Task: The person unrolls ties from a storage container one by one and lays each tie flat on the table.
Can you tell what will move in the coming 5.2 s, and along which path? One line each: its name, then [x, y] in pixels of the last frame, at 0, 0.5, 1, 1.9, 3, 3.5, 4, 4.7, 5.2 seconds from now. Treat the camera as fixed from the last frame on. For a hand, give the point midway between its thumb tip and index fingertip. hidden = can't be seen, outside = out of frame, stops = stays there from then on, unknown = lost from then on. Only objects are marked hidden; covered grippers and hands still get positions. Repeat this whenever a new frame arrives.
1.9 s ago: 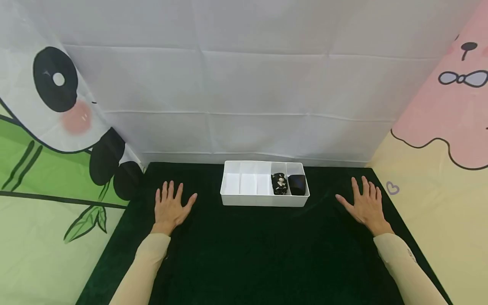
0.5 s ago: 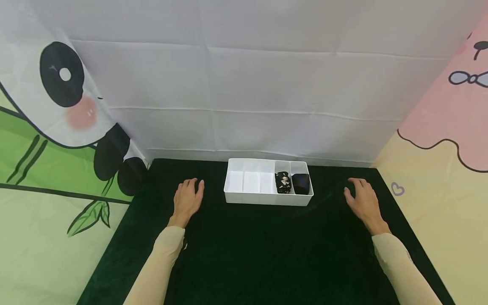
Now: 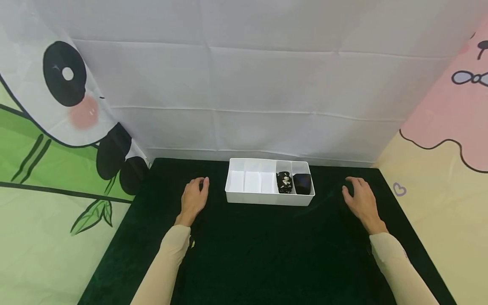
left hand: [200, 179] [204, 178] [208, 178] [214, 178] [221, 182] stops
right hand: [337, 183] [332, 180] [326, 178] [313, 174] [297, 178] [294, 181] stops

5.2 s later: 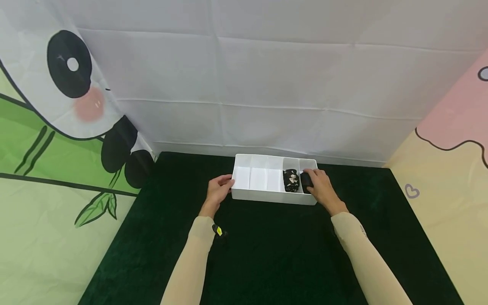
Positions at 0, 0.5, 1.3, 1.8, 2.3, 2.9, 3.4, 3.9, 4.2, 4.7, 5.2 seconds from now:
dark navy and brown plaid tie: [306, 181] [306, 182] [307, 179] [308, 178] [310, 177] [313, 175] [315, 178] [317, 179] stops
right hand: [298, 178] [298, 178] [299, 177] [301, 176] [302, 176] [307, 172] [309, 175] [307, 178] stops

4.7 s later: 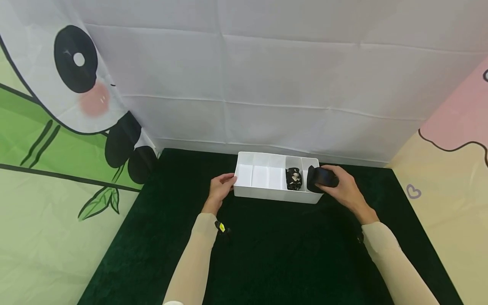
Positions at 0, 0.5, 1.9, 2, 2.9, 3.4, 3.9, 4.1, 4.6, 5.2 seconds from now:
dark navy and brown plaid tie: [323, 178] [321, 180] [300, 194] [299, 194] [278, 200] [269, 203] [262, 203] [260, 203] [252, 204] [244, 205]
right hand: [313, 177] [313, 178] [292, 193] [290, 194] [269, 200] [258, 202] [251, 203] [249, 202] [242, 203] [234, 205]

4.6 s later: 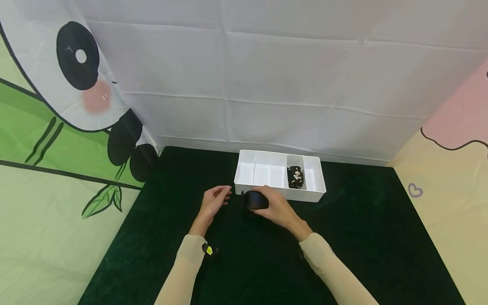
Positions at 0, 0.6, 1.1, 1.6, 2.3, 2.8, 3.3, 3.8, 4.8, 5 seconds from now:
dark navy and brown plaid tie: [255, 201] [247, 202] [241, 203] [232, 204] [220, 208] [214, 210] [211, 210] [209, 212] stops
left hand: [223, 187] [219, 192] [215, 197] [209, 198] [199, 201] [198, 203] [197, 205] [195, 206] [192, 209] [192, 210]
right hand: [245, 199] [238, 201] [230, 202] [221, 203] [212, 206] [206, 208] [204, 208] stops

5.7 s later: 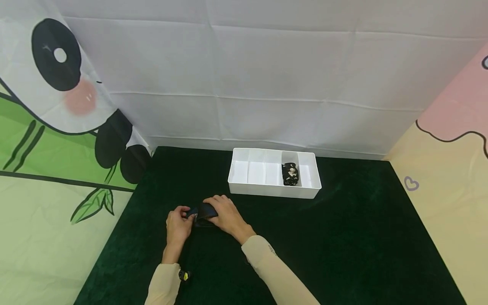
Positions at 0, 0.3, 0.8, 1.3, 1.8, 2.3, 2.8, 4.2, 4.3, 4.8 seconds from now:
dark navy and brown plaid tie: [204, 213] [207, 213] [211, 214] [214, 214] [216, 215] [219, 216] [222, 216] [230, 215] [231, 215] [234, 216]
right hand: [199, 209] [202, 209] [209, 208] [215, 209] [222, 210] [226, 208] [231, 209] [247, 209] [248, 209] [254, 210]

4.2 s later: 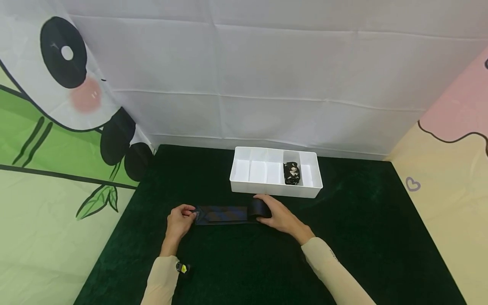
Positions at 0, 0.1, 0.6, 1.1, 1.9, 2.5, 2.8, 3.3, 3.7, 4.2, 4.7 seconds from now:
dark navy and brown plaid tie: [232, 213] [233, 213] [236, 214] [240, 214] [245, 214] [249, 214] [252, 214] [254, 214] [258, 215] [260, 215] [263, 215]
right hand: [249, 207] [250, 207] [256, 208] [263, 209] [273, 211] [281, 210] [288, 212] [294, 213] [298, 214] [303, 213] [310, 214]

